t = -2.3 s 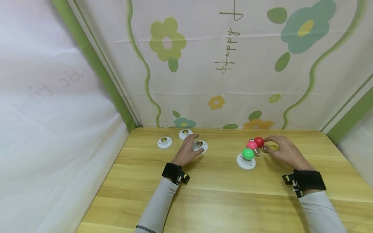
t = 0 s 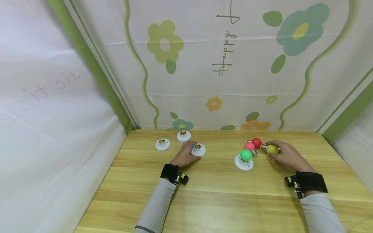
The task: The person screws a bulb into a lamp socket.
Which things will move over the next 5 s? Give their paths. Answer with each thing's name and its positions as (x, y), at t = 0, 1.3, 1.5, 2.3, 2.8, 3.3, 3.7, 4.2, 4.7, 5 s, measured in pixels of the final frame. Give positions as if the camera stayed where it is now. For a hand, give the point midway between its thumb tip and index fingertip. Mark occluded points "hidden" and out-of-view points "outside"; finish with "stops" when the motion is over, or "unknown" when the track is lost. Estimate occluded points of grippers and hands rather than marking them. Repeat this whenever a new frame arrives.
white lamp socket: (198, 150) (204, 148) (205, 148) (214, 151) (218, 153) (219, 155) (220, 156) stops
yellow bulb: (272, 150) (252, 140) (250, 140) (236, 138) (231, 141) (227, 144) stops
left hand: (199, 151) (206, 149) (208, 150) (216, 154) (221, 155) (223, 156) (225, 156) stops
right hand: (269, 150) (252, 142) (249, 142) (235, 140) (231, 144) (227, 147) (224, 148) stops

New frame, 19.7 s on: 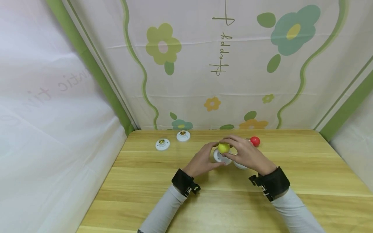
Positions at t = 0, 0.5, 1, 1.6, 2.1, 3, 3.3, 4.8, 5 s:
right hand: (222, 150) (223, 152) (224, 155) (224, 155) (224, 156) (230, 145) (238, 141) (247, 145) (247, 145)

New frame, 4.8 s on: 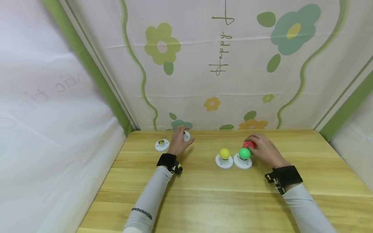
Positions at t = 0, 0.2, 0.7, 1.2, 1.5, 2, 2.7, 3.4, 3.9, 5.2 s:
white lamp socket: (185, 136) (185, 136) (184, 136) (185, 136) (185, 137) (185, 138) (186, 139) (188, 140) (192, 140) (203, 143)
pink bulb: (248, 145) (248, 145) (249, 146) (249, 146) (249, 146) (249, 147) (248, 145) (249, 141) (249, 139) (243, 135)
left hand: (191, 134) (188, 133) (185, 134) (185, 134) (185, 136) (186, 138) (187, 139) (189, 140) (194, 141) (206, 144)
right hand: (247, 145) (247, 145) (248, 147) (248, 147) (249, 147) (248, 147) (247, 145) (248, 141) (248, 139) (242, 137)

